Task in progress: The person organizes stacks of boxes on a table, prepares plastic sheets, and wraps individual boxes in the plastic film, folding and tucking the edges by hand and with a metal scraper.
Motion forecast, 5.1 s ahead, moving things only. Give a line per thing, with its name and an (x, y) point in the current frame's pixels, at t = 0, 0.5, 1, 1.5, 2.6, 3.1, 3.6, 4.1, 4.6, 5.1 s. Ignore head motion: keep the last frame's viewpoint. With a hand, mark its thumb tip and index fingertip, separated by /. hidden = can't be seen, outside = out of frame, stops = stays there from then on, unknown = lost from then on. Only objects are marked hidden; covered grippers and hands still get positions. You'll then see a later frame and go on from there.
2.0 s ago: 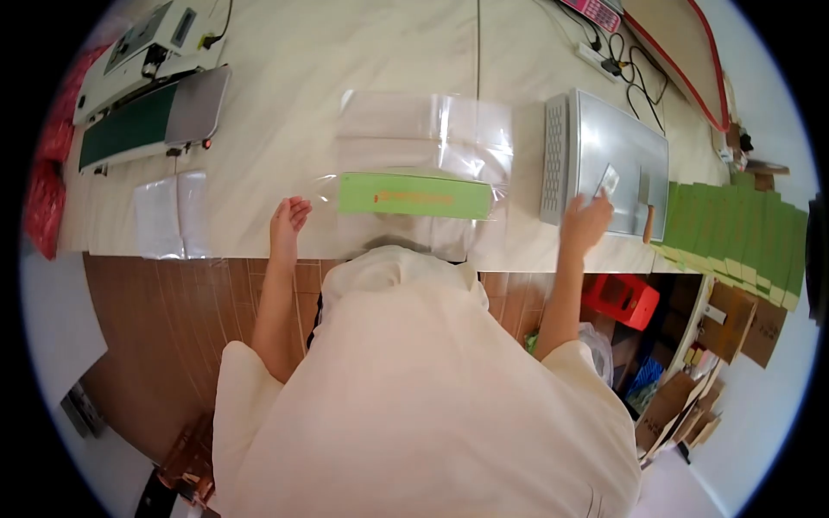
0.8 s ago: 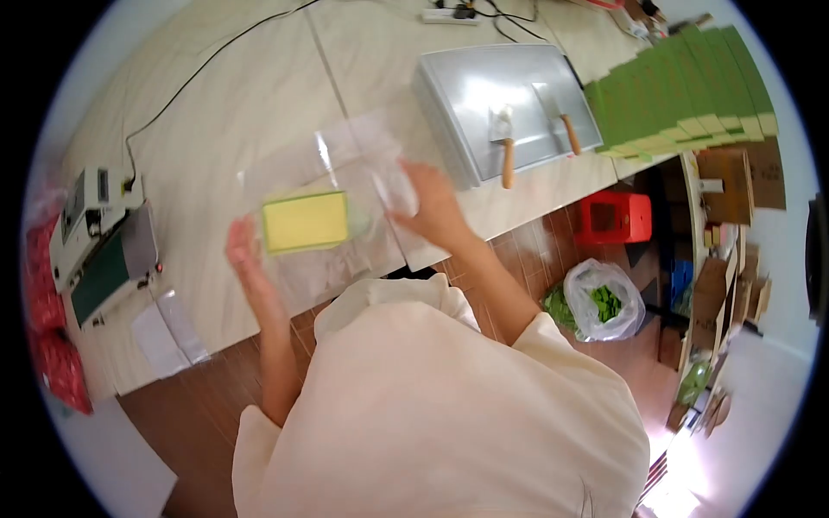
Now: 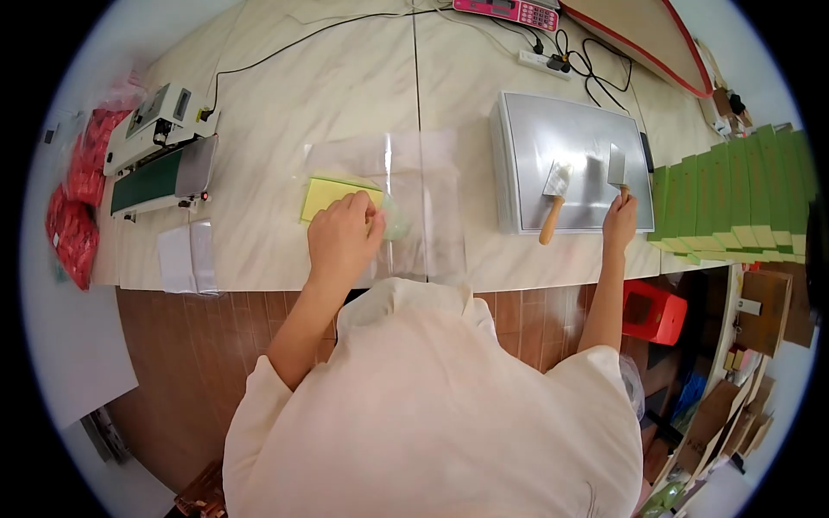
green and yellow box in clear film: (350, 206) (345, 209) (345, 206) (342, 206) (350, 205) (346, 206) (352, 209) (346, 206) (387, 191) (449, 197)
metal scraper with wooden handle: (619, 177) (428, 225) (402, 227) (375, 222) (385, 222) (379, 200) (380, 202) (544, 165) (601, 199) (596, 199)
left hand: (381, 212)/(365, 218) (354, 206)/(343, 213) (356, 226)/(346, 219) (331, 218)/(321, 214) (338, 197)/(333, 192) (337, 195)/(332, 178) (345, 197)/(346, 198) (320, 226)/(296, 172) (380, 201)/(354, 163) (440, 243)/(429, 205)
right hand: (616, 194)/(622, 200) (469, 244)/(473, 230) (442, 242)/(443, 231) (417, 234)/(417, 223) (430, 237)/(430, 223) (426, 215)/(423, 203) (419, 215)/(418, 212) (579, 194)/(575, 196) (590, 209)/(603, 207) (446, 211)/(481, 199)

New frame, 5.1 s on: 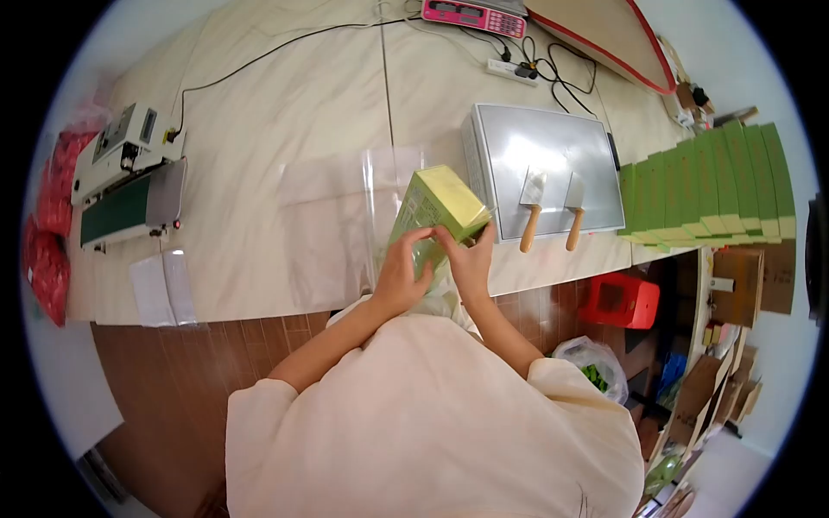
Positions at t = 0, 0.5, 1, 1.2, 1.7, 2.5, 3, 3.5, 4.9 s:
green and yellow box in clear film: (438, 216) (344, 230) (344, 231) (344, 231) (345, 230) (343, 228) stops
metal scraper with wooden handle: (532, 203) (532, 203) (532, 203) (533, 201) (525, 190) (413, 254) (394, 235) (431, 251) (359, 242)
left hand: (429, 262)/(418, 225) (284, 245)/(293, 214) (281, 226)/(281, 205) (316, 230)/(321, 229) (375, 248)/(364, 249) (336, 233)/(330, 227) (334, 232)/(335, 231) (330, 234)/(330, 232) (339, 261)/(341, 248)
right hand: (435, 230)/(466, 215) (366, 265)/(380, 206) (489, 208)/(504, 191) (529, 215)/(546, 213) (525, 215)/(533, 213) (450, 272)/(453, 261) (432, 251)/(436, 240) (468, 266)/(471, 250) (397, 254)/(396, 243)

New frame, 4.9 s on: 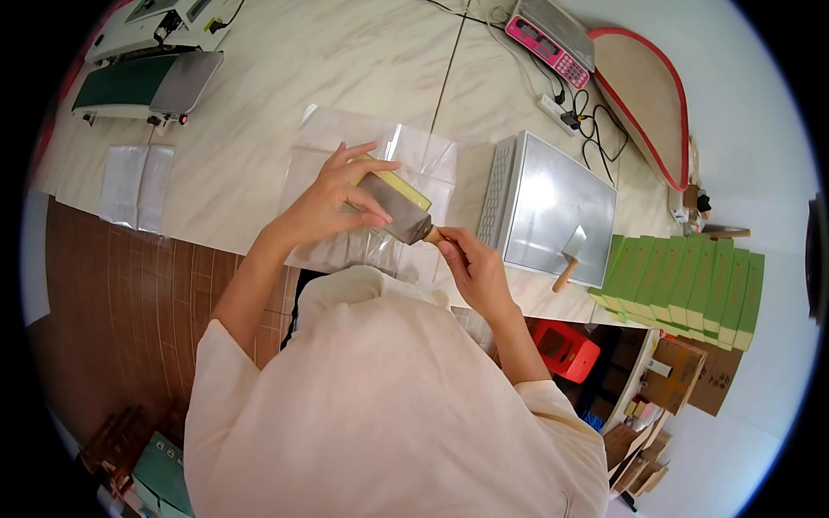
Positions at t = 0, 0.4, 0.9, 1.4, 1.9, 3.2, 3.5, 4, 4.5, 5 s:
metal scraper with wooden handle: (404, 218) (405, 222) (441, 240) (394, 244) (412, 217) (402, 204) (397, 202) (400, 201) (403, 202) (535, 193)
left hand: (376, 229)/(385, 217) (392, 209)/(389, 204) (391, 195)/(382, 192) (393, 189)/(381, 183) (333, 163)/(368, 139) (317, 150)/(364, 139) (322, 151)/(357, 136) unknown
right hand: (440, 245)/(442, 234) (440, 246)/(440, 235) (478, 268)/(481, 257) (440, 265)/(441, 252) (452, 246)/(454, 233) (437, 233)/(436, 216) (428, 230)/(430, 210) (433, 231)/(435, 212) (435, 231)/(439, 215) (543, 222)/(528, 225)

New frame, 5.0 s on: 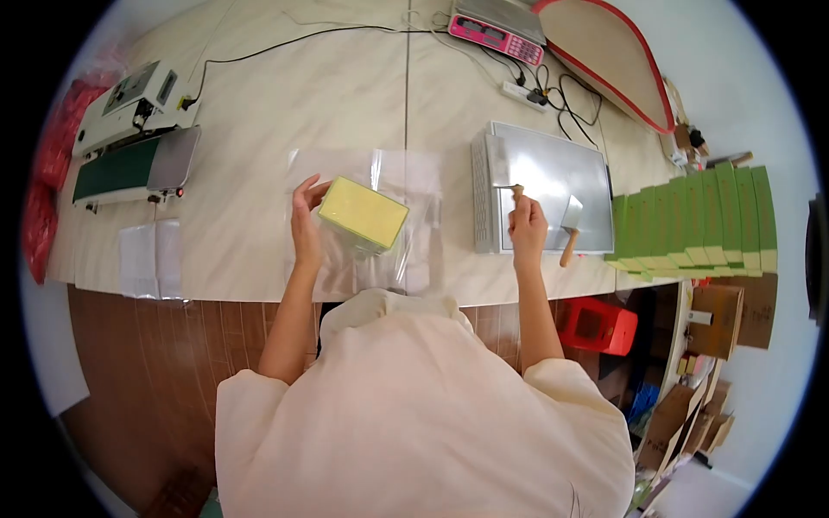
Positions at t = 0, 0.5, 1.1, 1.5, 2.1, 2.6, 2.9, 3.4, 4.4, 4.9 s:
green and yellow box in clear film: (363, 216) (362, 218) (355, 206) (335, 191) (365, 208) (372, 206) (382, 204) (404, 211) (409, 209) (402, 208)
metal scraper with wooden handle: (509, 175) (538, 210) stops
metal scraper with wooden handle: (571, 227) (571, 227) (571, 227) (571, 227) (571, 227) (571, 227) (571, 227) (573, 223) (568, 217) (455, 237)
left hand: (298, 196)/(319, 176) (298, 219)/(309, 204) (331, 249)/(353, 254) (263, 191)/(296, 179) (329, 198)/(325, 171) (315, 183)/(318, 176) (327, 165)/(329, 151) (410, 195)/(411, 191) (411, 196)/(394, 198) (405, 187)/(393, 191)
right hand: (522, 199)/(510, 207) (535, 218)/(546, 217) (346, 225)/(341, 172) (399, 246)/(400, 193) (386, 244)/(406, 189) (398, 238)/(408, 235) (447, 216)/(456, 214) (565, 236)/(570, 234) (571, 233)/(575, 235) (501, 252)/(506, 242)

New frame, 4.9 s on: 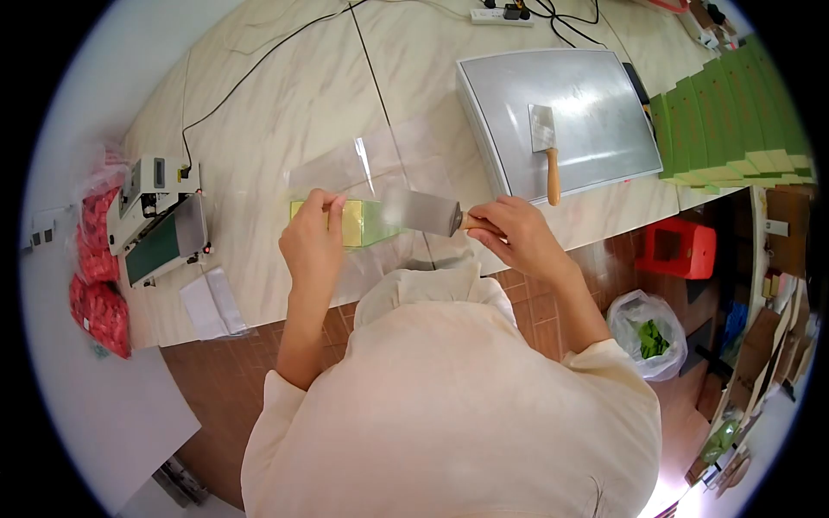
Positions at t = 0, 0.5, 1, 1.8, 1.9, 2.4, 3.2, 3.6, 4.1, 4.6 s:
green and yellow box in clear film: (342, 223) (332, 224) (319, 221) (319, 227) (321, 227) (323, 225) (316, 227) (320, 225) (313, 228) (335, 211)
metal scraper with wooden handle: (438, 216) (405, 227) (365, 232) (399, 239) (413, 239) (368, 238) (357, 227) (350, 222) (384, 225) (595, 149)
left hand: (340, 198)/(333, 205) (329, 199)/(325, 200) (339, 258)/(332, 249) (319, 231)/(312, 231) (320, 230)/(314, 229) (316, 220)/(309, 219) (322, 193)/(311, 187) (328, 205)/(323, 202) (296, 221)/(264, 188) (331, 239)/(305, 193)
right hand: (473, 231)/(476, 217) (445, 237)/(448, 227) (404, 242)/(404, 237) (438, 253)/(437, 238) (451, 254)/(450, 238) (413, 247)/(412, 236) (406, 231)/(409, 221) (399, 224)/(405, 218) (441, 221)/(441, 212) (602, 160)/(602, 165)

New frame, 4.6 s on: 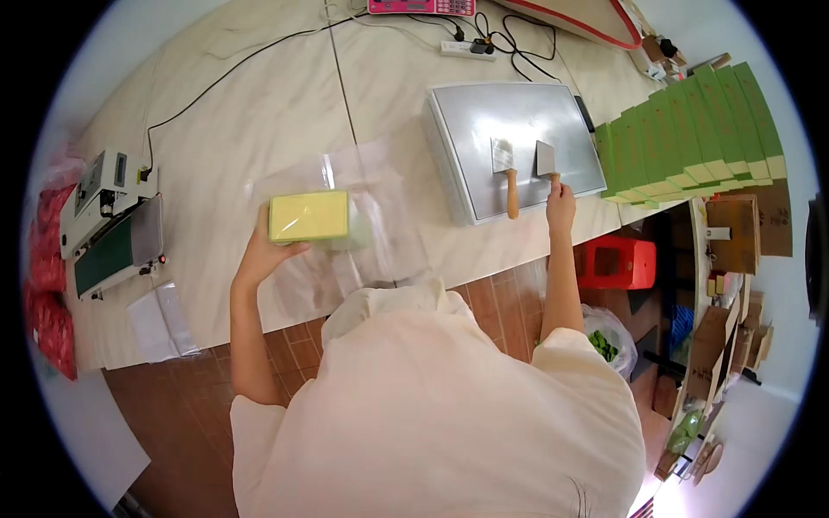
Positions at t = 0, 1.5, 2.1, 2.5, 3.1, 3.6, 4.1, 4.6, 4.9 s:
green and yellow box in clear film: (313, 218) (302, 233) (299, 232) (299, 232) (298, 231) (301, 230) (299, 233) stops
metal scraper with wooden handle: (508, 171) (508, 171) (499, 158) (385, 243) (350, 239) (344, 232) (379, 215) (320, 232) (314, 243)
left hand: (309, 245)/(283, 197) (250, 245)/(239, 225) (330, 244)/(319, 249) (310, 243)/(303, 244) (291, 236)/(290, 231) (294, 237)/(293, 235) (290, 243)/(288, 240) (254, 265)/(251, 243) (283, 266)/(280, 238)
right hand: (554, 179)/(553, 185) (373, 230)/(379, 184) (499, 179)/(506, 182) (431, 259)/(432, 243) (389, 250)/(390, 238) (382, 239)/(383, 227) (414, 230)/(417, 218) (354, 249)/(353, 233) (346, 252)/(344, 238)

